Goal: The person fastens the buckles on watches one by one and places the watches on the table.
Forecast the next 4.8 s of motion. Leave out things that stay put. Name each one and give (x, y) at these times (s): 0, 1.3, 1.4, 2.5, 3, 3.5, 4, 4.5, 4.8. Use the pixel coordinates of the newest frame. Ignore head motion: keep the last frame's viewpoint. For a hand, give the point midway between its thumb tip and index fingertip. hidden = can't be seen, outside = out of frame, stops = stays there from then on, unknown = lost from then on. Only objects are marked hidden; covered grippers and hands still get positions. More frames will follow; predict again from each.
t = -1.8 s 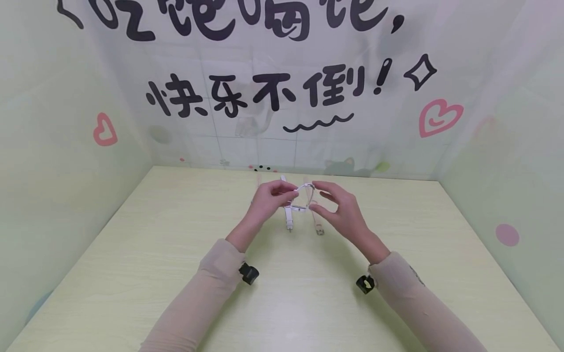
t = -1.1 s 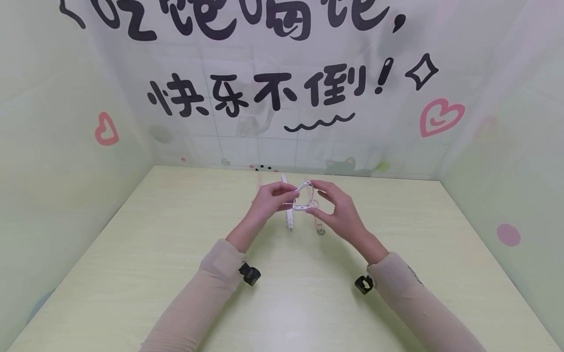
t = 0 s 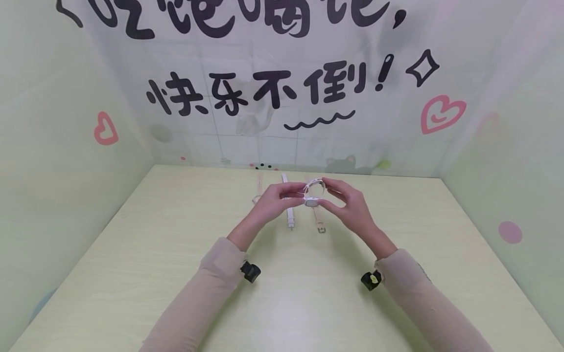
white-strap watch with square face: (314, 195) (324, 193) (325, 193) (329, 197) (331, 200) (332, 202) (333, 206) (333, 211) (332, 213)
left hand: (298, 192) (310, 190) (311, 190) (315, 194) (317, 197) (318, 201) (319, 205) (319, 210) (319, 212)
right hand: (311, 191) (323, 190) (323, 190) (328, 194) (329, 196) (330, 199) (330, 202) (331, 206) (330, 208)

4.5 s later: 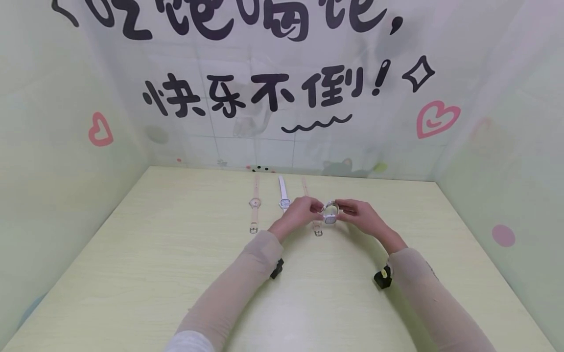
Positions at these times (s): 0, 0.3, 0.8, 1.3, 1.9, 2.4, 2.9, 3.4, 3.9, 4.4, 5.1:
white-strap watch with square face: (330, 214) (329, 216) (329, 219) (328, 220) (328, 222) (331, 228) stops
pink-strap watch with round face: (316, 224) (316, 224) (316, 224) (316, 224) (316, 224) (316, 224) (316, 224) (316, 224) (306, 208) stops
left hand: (316, 212) (316, 215) (315, 217) (315, 219) (312, 216) (309, 213) (305, 212) (301, 212) stops
right hand: (328, 209) (327, 211) (327, 214) (326, 215) (326, 215) (325, 209) (316, 204) (308, 210) (309, 217) stops

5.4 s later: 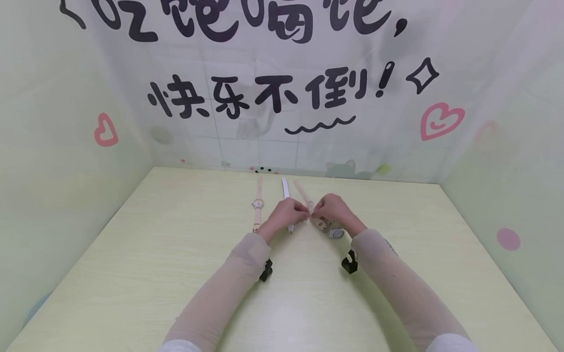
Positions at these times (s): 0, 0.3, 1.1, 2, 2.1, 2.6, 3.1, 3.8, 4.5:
pink-strap watch with round face: (311, 206) (313, 207) (311, 205) (313, 198) (313, 198) (311, 197) (313, 191) (321, 184) (320, 194)
left hand: (301, 214) (300, 212) (297, 211) (293, 207) (293, 205) (302, 206) (302, 211) (291, 193) (287, 193)
right hand: (308, 217) (306, 214) (306, 206) (308, 195) (309, 194) (308, 190) (312, 185) (318, 184) (318, 189)

